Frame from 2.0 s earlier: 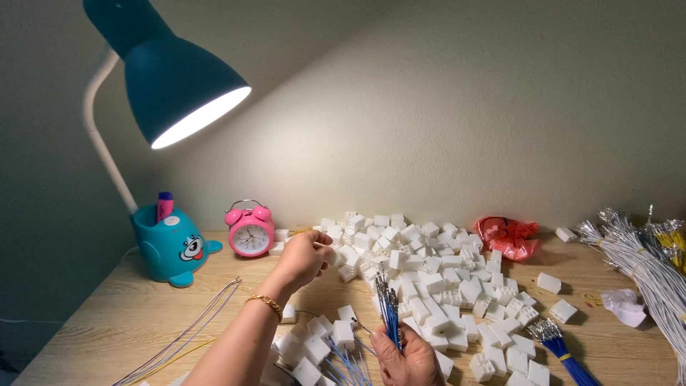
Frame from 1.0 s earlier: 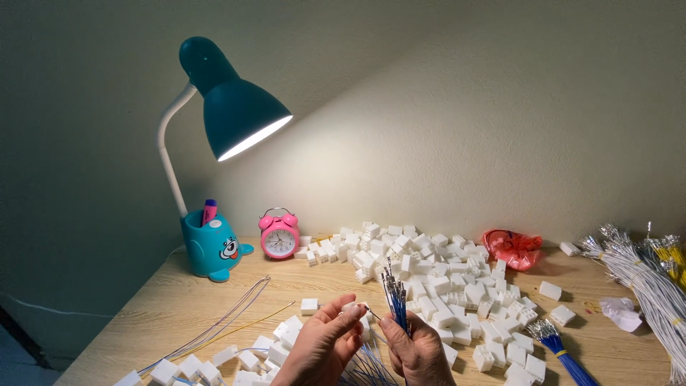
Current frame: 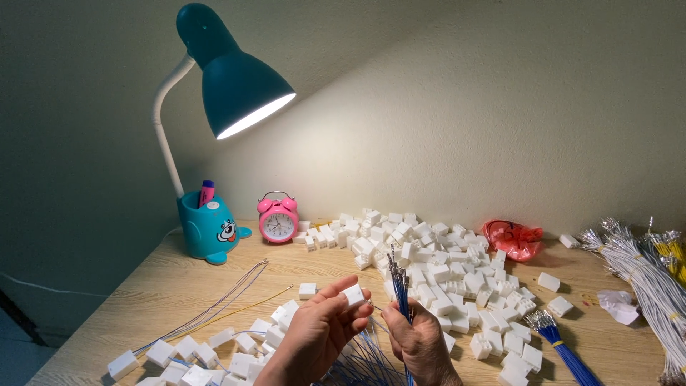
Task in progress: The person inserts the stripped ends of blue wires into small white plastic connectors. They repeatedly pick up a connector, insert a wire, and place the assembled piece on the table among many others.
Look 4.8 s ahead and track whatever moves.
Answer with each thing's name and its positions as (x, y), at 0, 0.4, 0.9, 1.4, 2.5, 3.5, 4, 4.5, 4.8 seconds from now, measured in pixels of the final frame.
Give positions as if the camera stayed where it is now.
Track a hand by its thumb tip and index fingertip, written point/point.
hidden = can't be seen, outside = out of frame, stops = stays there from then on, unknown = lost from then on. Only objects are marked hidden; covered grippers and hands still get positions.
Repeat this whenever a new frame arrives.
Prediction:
bundle of blue wires: (400, 287) (398, 288) (396, 291) (398, 290) (400, 291) (396, 286) (373, 296) (372, 298) (389, 289)
white plastic connector: (353, 296) (348, 299) (347, 293) (356, 295) (365, 302) (340, 302) hidden hidden hidden
left hand: (348, 299)/(355, 280) (355, 305)/(351, 288) (348, 288)/(341, 287) (350, 287)/(345, 289) (361, 297)/(355, 297) (328, 307)/(338, 299) (359, 287)/(361, 277) (355, 289)/(353, 278) (358, 293)/(357, 280)
right hand: (384, 309)/(389, 318) (382, 310)/(386, 319) (379, 314)/(383, 318) (383, 310)/(386, 317) (384, 311)/(388, 319) (389, 303)/(378, 311) (369, 318)/(361, 328) (367, 322)/(358, 326) (376, 312)/(378, 318)

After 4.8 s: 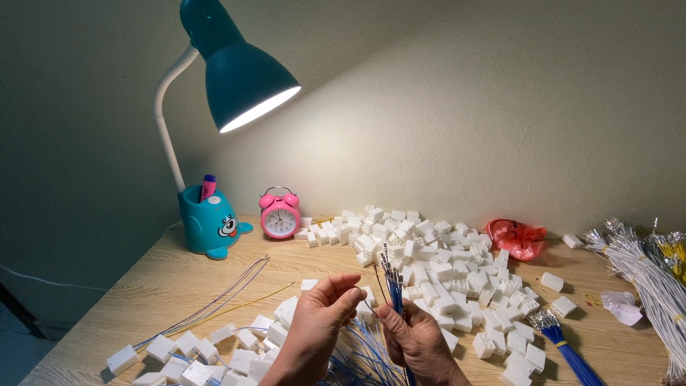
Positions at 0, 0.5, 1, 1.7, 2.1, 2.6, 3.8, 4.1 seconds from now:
white plastic connector: hidden hidden hidden hidden (371, 248) (364, 240) (355, 291) (357, 291)
left hand: (362, 291)/(362, 278) (352, 281)/(362, 292) (359, 293)/(365, 293) (358, 252)/(355, 235) (361, 250)/(374, 242) (359, 242)/(362, 230) (349, 285)/(348, 289) (352, 287)/(347, 287)

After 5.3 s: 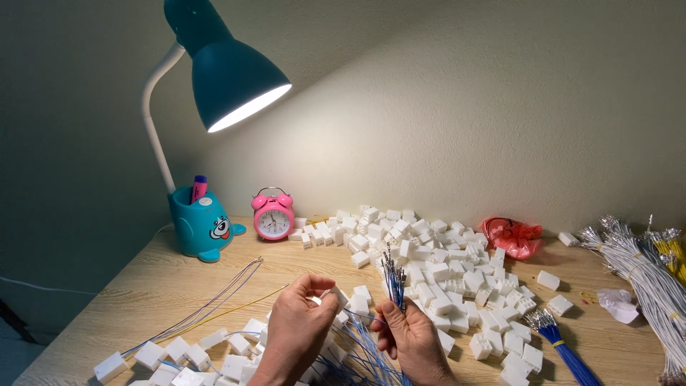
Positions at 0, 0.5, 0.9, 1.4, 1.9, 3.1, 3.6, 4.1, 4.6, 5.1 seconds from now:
bundle of blue wires: (394, 285) (393, 285) (376, 301) (379, 295) (389, 287) (396, 287) (395, 285) (403, 284) (399, 289) (399, 290)
white plastic connector: hidden hidden hidden hidden hidden hidden (363, 245) (350, 289) (349, 296) (357, 298)
left hand: (332, 297)/(336, 289) (319, 300)/(322, 288) (363, 295)/(360, 293) (371, 308)/(371, 304) (363, 303)/(363, 305) (366, 262)/(354, 250) (377, 250)/(373, 236) (341, 284)/(339, 277) (341, 292)/(340, 290) (354, 297)/(348, 295)
right hand: (387, 303)/(378, 314) (383, 307)/(376, 315) (367, 319)/(362, 324) (371, 312)/(368, 329) (379, 308)/(386, 327) (384, 304)/(386, 314) (382, 304)/(384, 313) (383, 305)/(386, 307) (380, 310)/(386, 318) (381, 310)/(386, 318)

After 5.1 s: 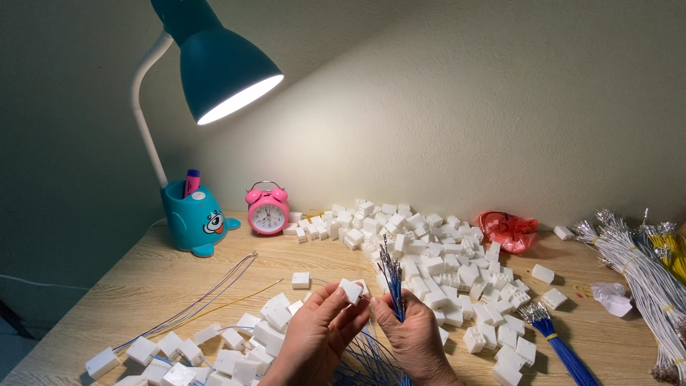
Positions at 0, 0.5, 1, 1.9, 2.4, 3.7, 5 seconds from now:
bundle of blue wires: (392, 283) (392, 284) (392, 284) (387, 286) (386, 286) (393, 280) (375, 288)
white plastic connector: (349, 291) (350, 293) (353, 295) (356, 292) (356, 292) (333, 284) hidden
left hand: (346, 290)/(341, 288) (348, 290)/(342, 290) (348, 295)/(341, 294) (351, 292)/(352, 284) (351, 293)/(350, 283) (328, 283)/(331, 274) (339, 283)/(338, 296)

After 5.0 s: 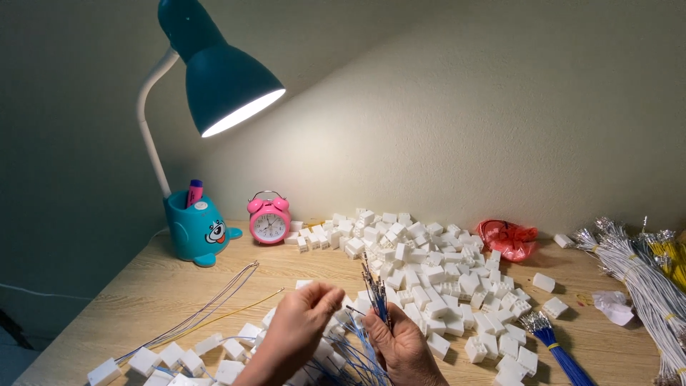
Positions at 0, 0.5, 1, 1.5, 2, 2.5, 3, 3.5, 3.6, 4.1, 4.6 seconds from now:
bundle of blue wires: (378, 298) (394, 292) (398, 292) (403, 286) (396, 292) (393, 295) (388, 302) (384, 299) (382, 299) (376, 294) (370, 303)
white plastic connector: hidden hidden (360, 245) (352, 266) (344, 305) (343, 310) (344, 316) (348, 315) (352, 319) (332, 324) hidden
left hand: (342, 293)/(342, 306) (335, 247)/(350, 242) (347, 244)/(357, 244) (354, 281)/(354, 262) (347, 322)/(348, 300) (344, 327)/(347, 303) (347, 334)/(350, 310) (347, 331)/(356, 308) (355, 332)/(360, 311) (330, 344)/(337, 320) (339, 307)/(335, 282)
right hand: (367, 316)/(376, 329) (381, 308)/(380, 313) (385, 309)/(382, 309) (386, 304)/(386, 311) (377, 313)/(380, 319) (373, 317)/(380, 328) (370, 323)/(380, 335) (371, 321)/(378, 331) (369, 321)/(374, 329) (369, 315)/(361, 323) (365, 322)/(358, 330)

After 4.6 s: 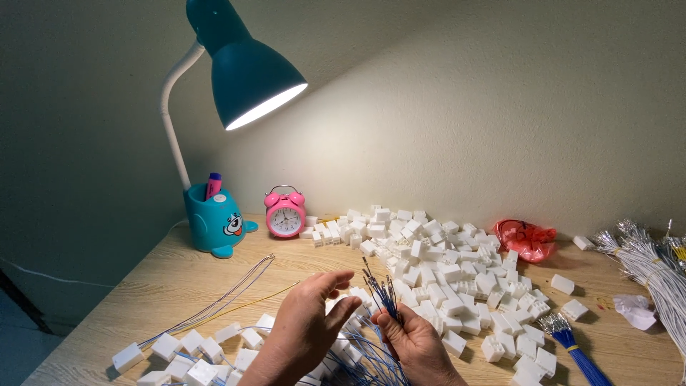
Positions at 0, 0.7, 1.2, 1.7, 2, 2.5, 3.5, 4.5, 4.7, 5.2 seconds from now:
bundle of blue wires: (386, 297) (402, 285) (409, 285) (412, 283) (408, 282) (408, 288) stops
white plastic connector: hidden hidden hidden (367, 246) (369, 269) (362, 286) (369, 289) (376, 296) (376, 296) (386, 299)
left hand: (358, 299)/(353, 275) (368, 270)/(370, 274) (371, 245)/(370, 251) (373, 252)/(382, 238) (381, 273)/(375, 259) (355, 278)/(362, 269) (361, 281)/(368, 273) (372, 287)/(375, 277) (372, 286)/(374, 278) (379, 292)/(382, 284)
right hand: (381, 316)/(374, 324) (394, 302)/(383, 312) (399, 301)/(393, 302) (402, 298)/(399, 305) (394, 301)/(396, 309) (392, 307)/(395, 315) stops

